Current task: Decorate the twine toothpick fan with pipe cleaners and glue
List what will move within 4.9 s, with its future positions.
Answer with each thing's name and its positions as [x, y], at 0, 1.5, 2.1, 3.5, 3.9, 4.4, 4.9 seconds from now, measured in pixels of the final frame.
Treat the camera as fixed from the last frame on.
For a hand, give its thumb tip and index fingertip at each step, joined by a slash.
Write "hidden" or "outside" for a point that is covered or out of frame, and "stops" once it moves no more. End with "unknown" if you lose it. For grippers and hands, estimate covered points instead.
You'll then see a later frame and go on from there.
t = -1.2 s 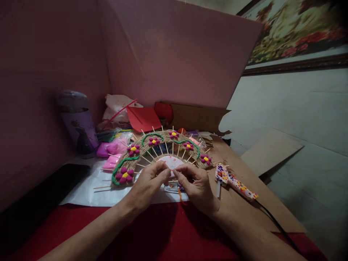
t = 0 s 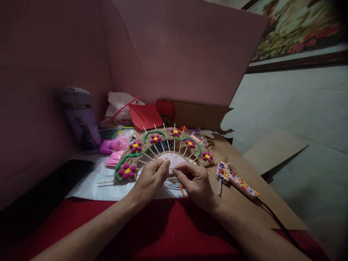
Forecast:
thin orange string: [182, 188] [171, 168] [183, 188] [173, 176] stops
left hand: [171, 160]/[165, 178] [164, 156]/[162, 172] [169, 194]/[172, 197] [171, 175]/[169, 171] stops
right hand: [175, 171]/[173, 174] [177, 170]/[176, 175] [181, 166]/[181, 169] [179, 178]/[183, 186] stops

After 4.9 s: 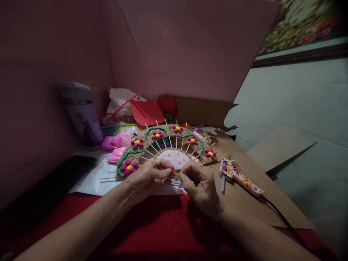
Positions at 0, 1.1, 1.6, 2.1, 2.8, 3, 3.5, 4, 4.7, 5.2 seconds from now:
left hand: [174, 172]/[172, 169] [174, 173]/[173, 165] [174, 173]/[172, 165] [174, 172]/[172, 164] [174, 171]/[172, 162] [174, 171]/[172, 162] [174, 172]/[172, 162] [173, 170]/[173, 162] [174, 169]/[173, 173] [173, 162]/[172, 167]
right hand: [181, 174]/[185, 182] [178, 174]/[180, 180] [177, 174]/[178, 180] [177, 174]/[178, 179] [176, 176]/[177, 176] [177, 175]/[177, 178] [177, 176]/[177, 177] [176, 174]/[175, 171] [175, 170]/[176, 170] [177, 170]/[178, 171]

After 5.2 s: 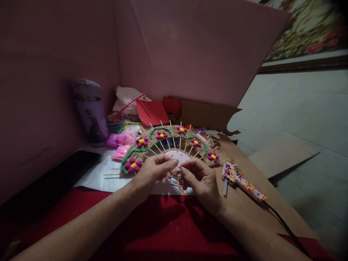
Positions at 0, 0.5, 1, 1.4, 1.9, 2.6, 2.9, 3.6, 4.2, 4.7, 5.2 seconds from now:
thin orange string: [181, 174] [176, 170] [185, 160] [183, 166] [185, 166] [178, 169] [178, 169] [179, 169] [179, 170] [181, 167] [183, 166]
left hand: [178, 162]/[177, 167] [177, 158]/[173, 162] [181, 165]/[185, 166] [183, 171]/[182, 174] [182, 171]/[183, 172] [178, 171]/[179, 168] [179, 173]/[179, 168] [181, 171]/[178, 167] [181, 173]/[179, 171] [178, 165]/[179, 165] [180, 169]/[184, 170]
right hand: [181, 170]/[182, 171] [179, 171]/[178, 167] [182, 166]/[184, 171] [186, 160]/[188, 163] [194, 154]/[193, 158] [183, 166]/[182, 169] [181, 169]/[180, 172] [182, 169]/[181, 173] [182, 171]/[180, 175] [188, 164]/[185, 164] [194, 161]/[191, 160]

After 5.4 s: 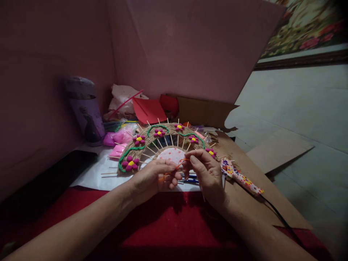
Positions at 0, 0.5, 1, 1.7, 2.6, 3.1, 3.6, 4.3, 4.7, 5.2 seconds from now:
thin orange string: [180, 164] [180, 163] [180, 167] [175, 172] [175, 175] [177, 164] [177, 166] [162, 185] [162, 182] [163, 180]
left hand: [178, 168]/[181, 169] [179, 168]/[180, 169] [180, 162]/[182, 166] [172, 157]/[171, 173] [173, 166]/[168, 178] [154, 145]/[154, 154] [153, 151]/[151, 159] [168, 107]/[167, 112] [172, 112]/[172, 113] [170, 109]/[171, 111]
right hand: [192, 158]/[188, 157] [188, 159]/[189, 156] [185, 161]/[185, 161] [178, 166]/[177, 169] [177, 175]/[175, 178] [182, 168]/[181, 172] [182, 167]/[179, 171] [174, 187]/[168, 188] [175, 182]/[170, 187] [160, 191]/[164, 196]

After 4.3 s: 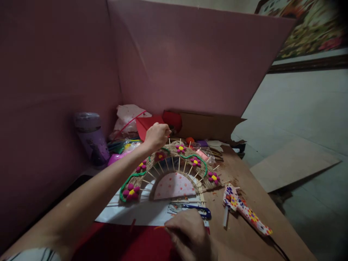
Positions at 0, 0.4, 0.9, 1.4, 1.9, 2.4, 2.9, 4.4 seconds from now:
thin orange string: [160, 228] [160, 223] [162, 220] [164, 217] [175, 211] [175, 207] [173, 210] [186, 189]
small brown cup of beads: hidden hidden [173, 129] [181, 119] [161, 171] [149, 218] [148, 215] [158, 210]
left hand: [169, 131]/[169, 134] [175, 130]/[175, 130] [173, 126]/[174, 128] [175, 116]/[179, 119] [154, 167]/[157, 178] [142, 244]/[148, 250] [138, 242]/[148, 235] [148, 212]/[148, 224]
right hand: [172, 231]/[166, 232] [174, 224]/[169, 228] [160, 225]/[164, 230] [174, 221]/[169, 224] [178, 214]/[176, 216] [179, 212]/[177, 213] [179, 214]/[177, 216] [189, 193]/[188, 196]

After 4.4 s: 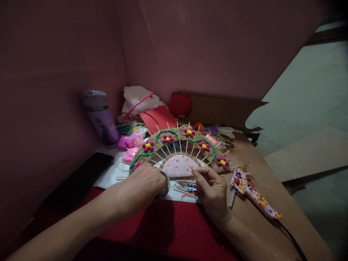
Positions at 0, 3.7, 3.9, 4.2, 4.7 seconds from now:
thin orange string: [192, 169] hidden [181, 177] [190, 165] [190, 170]
small brown cup of beads: [164, 185] [184, 115] stops
left hand: [154, 186]/[154, 196] [186, 114]/[184, 113] [190, 105]/[190, 106] [198, 118]/[196, 120] [177, 159]/[178, 157]

